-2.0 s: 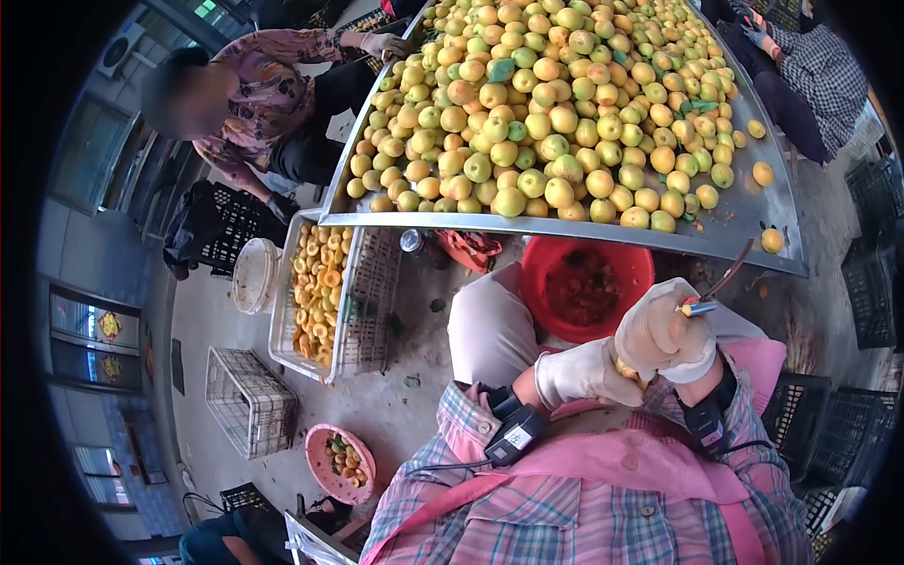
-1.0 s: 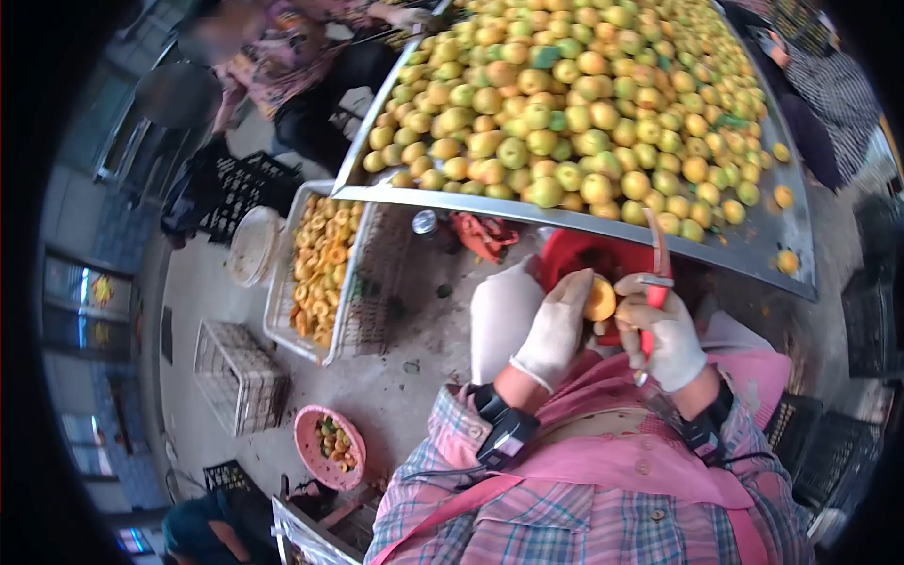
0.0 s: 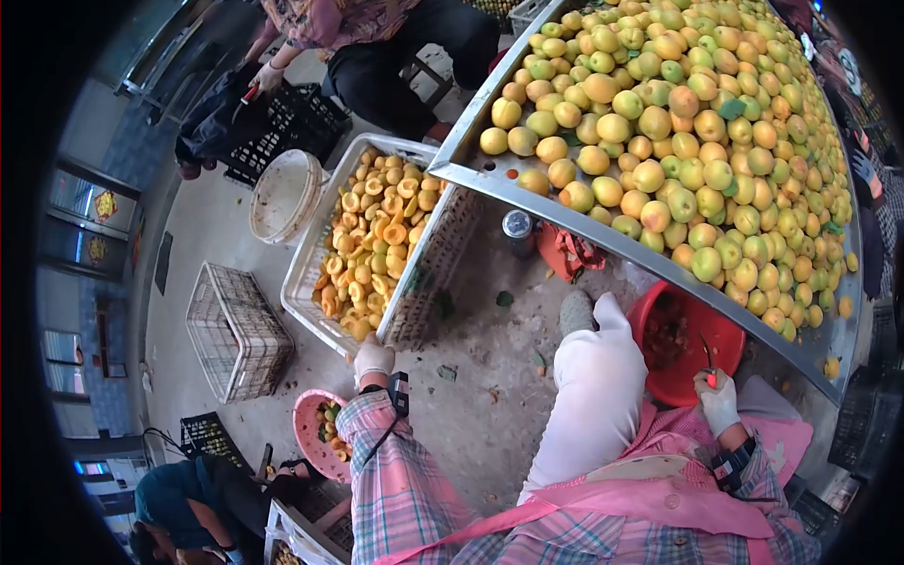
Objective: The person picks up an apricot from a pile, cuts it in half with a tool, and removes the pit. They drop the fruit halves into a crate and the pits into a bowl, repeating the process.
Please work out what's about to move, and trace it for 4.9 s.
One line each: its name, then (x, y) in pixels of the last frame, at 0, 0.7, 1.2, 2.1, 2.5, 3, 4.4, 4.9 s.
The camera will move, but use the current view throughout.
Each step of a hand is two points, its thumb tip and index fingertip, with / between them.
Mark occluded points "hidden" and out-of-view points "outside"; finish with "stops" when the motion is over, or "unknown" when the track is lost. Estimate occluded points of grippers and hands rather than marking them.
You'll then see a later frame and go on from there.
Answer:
red-handled curved knife: (712, 376) (717, 388) (731, 388) (756, 416) (771, 408) (808, 389) (817, 257) hidden
white plastic crate of apricot halves: (377, 243) (379, 244) (396, 282) (414, 312) (420, 315) (438, 350) (515, 374) (515, 374)
yellow apricot: hidden hidden hidden hidden hidden hidden (807, 267) (829, 396)
left hand: (389, 345)/(377, 338) (381, 344)/(379, 344) (448, 372)/(435, 374) (443, 426)/(436, 411) (447, 430)/(441, 417) (507, 439)/(500, 428) (817, 323)/(788, 263) (834, 410)/(826, 379)
right hand: (698, 383)/(700, 380) (704, 392)/(705, 390) (717, 390)/(717, 392) (750, 409)/(747, 408) (763, 402)/(759, 403) (798, 392)/(796, 381) (806, 275)/(808, 256) unknown

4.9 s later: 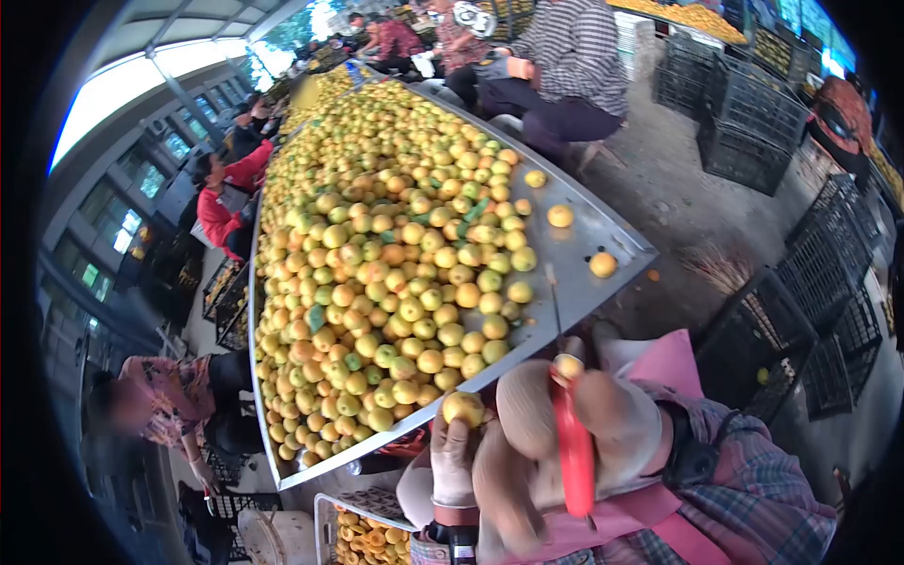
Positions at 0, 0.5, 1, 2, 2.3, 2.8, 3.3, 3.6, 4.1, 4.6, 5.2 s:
red-handled curved knife: (566, 379) (692, 415) (506, 407) (515, 418) (516, 419) (517, 424) stops
yellow apricot: (462, 411) (495, 409) (484, 425) (467, 423) (472, 420) (471, 425) (472, 433) (472, 434) (484, 430) (483, 437) (478, 435)
left hand: (459, 424)/(464, 394) (488, 425)/(487, 386) (484, 448)/(486, 397) (449, 440)/(470, 398) (452, 438)/(473, 394) (458, 441)/(476, 400) (480, 448)/(472, 407) (480, 453)/(474, 405) (506, 451)/(482, 401) (509, 453)/(472, 412) (509, 449)/(460, 413)
right hand: (612, 379)/(527, 451) (684, 478)/(579, 505) (510, 422)/(494, 395) (520, 430)/(518, 420) (519, 434)/(519, 423) (519, 438)/(516, 422) (517, 449)/(517, 436) (510, 446)/(511, 424) (517, 443)/(517, 421) (517, 448)/(514, 430) (510, 444)/(505, 430)

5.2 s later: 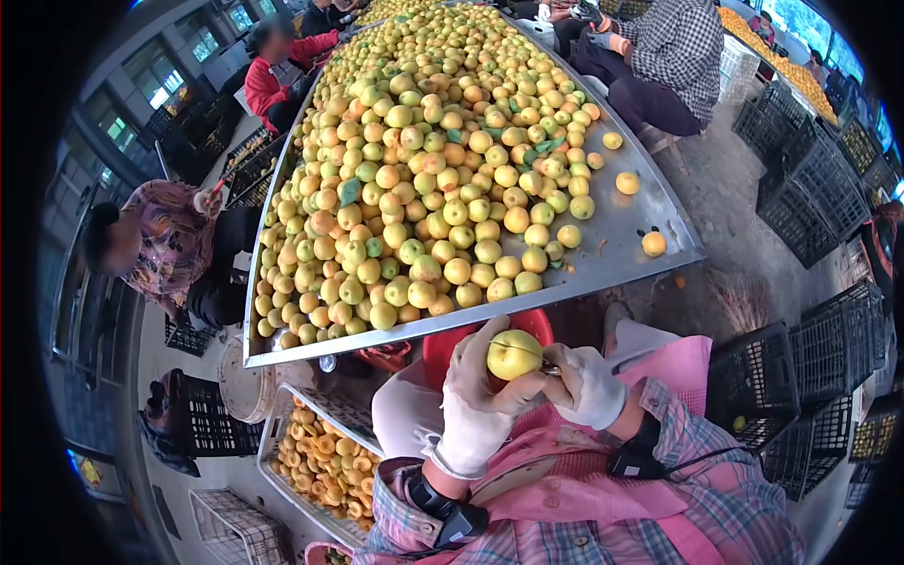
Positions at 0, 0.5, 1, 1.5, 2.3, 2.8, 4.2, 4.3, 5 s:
red-handled curved knife: (548, 366) (532, 376) (532, 397) (528, 404) (530, 394) (523, 406) (611, 351) (605, 351) (644, 329)
yellow apricot: (514, 356) (503, 362) (511, 393) (508, 395) (495, 377) (386, 406) (505, 382) (505, 381) (519, 377)
left hand: (547, 381)/(498, 327) (529, 369)/(507, 348) (531, 400)/(511, 379) (523, 411)/(518, 383) (495, 389)/(489, 360) (384, 406)/(374, 391) (536, 389)/(524, 367) (534, 392)/(526, 372) (548, 398)/(543, 370)
right hand: (534, 380)/(536, 362) (513, 399)/(497, 333) (519, 423)/(488, 377) (512, 421)/(495, 382) (506, 403)/(496, 352) (501, 405)/(488, 357) (557, 330)/(557, 366) (531, 365)/(539, 353) (587, 317)/(594, 341)

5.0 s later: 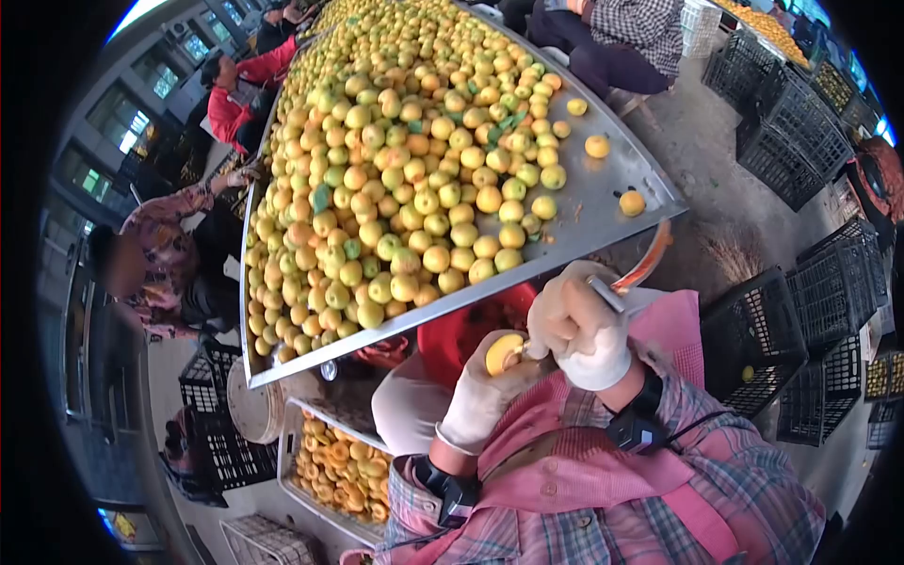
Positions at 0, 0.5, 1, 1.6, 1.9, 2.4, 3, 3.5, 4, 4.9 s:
red-handled curved knife: (619, 288) (601, 335) (578, 292) (533, 367) (558, 346) (570, 346) (582, 274) (487, 349) (504, 352) (526, 295)
yellow apricot: (504, 355) (506, 367) (504, 366) (517, 389) (523, 399) (525, 406) (497, 370) (451, 365) (342, 454) hidden
left hand: (537, 372)/(528, 345) (536, 385)/(533, 359) (531, 381)/(531, 370) (538, 401)/(537, 368) (544, 405)/(536, 370) (548, 423)/(544, 390) (464, 340)/(510, 350) (439, 359)/(454, 356) (316, 453)/(339, 442) (326, 372)/(339, 368)
right hand: (556, 284)/(568, 308) (530, 345)/(535, 350) (518, 303)/(541, 324) (486, 397)/(508, 393) (506, 371)/(520, 378) (527, 379)/(534, 383) (537, 270)/(546, 310) (465, 377)/(459, 360) (489, 370)/(482, 371) (504, 312)/(502, 302)

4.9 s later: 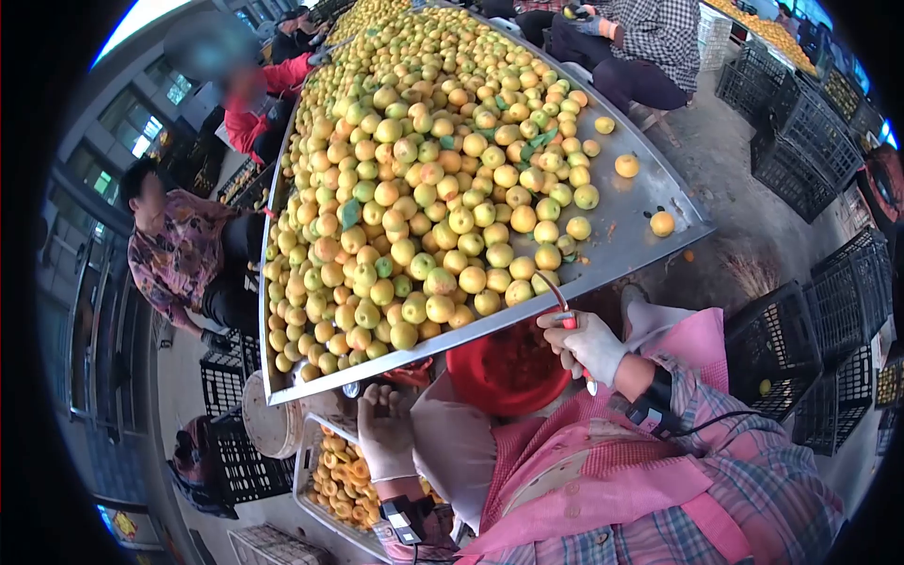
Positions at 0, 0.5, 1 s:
red-handled curved knife: (568, 318) (535, 199) (453, 152)
left hand: (360, 395)/(373, 391) (422, 355)/(445, 349) (419, 360)/(445, 348)
right hand: (547, 336)/(542, 325) (514, 210)/(514, 209) (442, 162)/(447, 156)

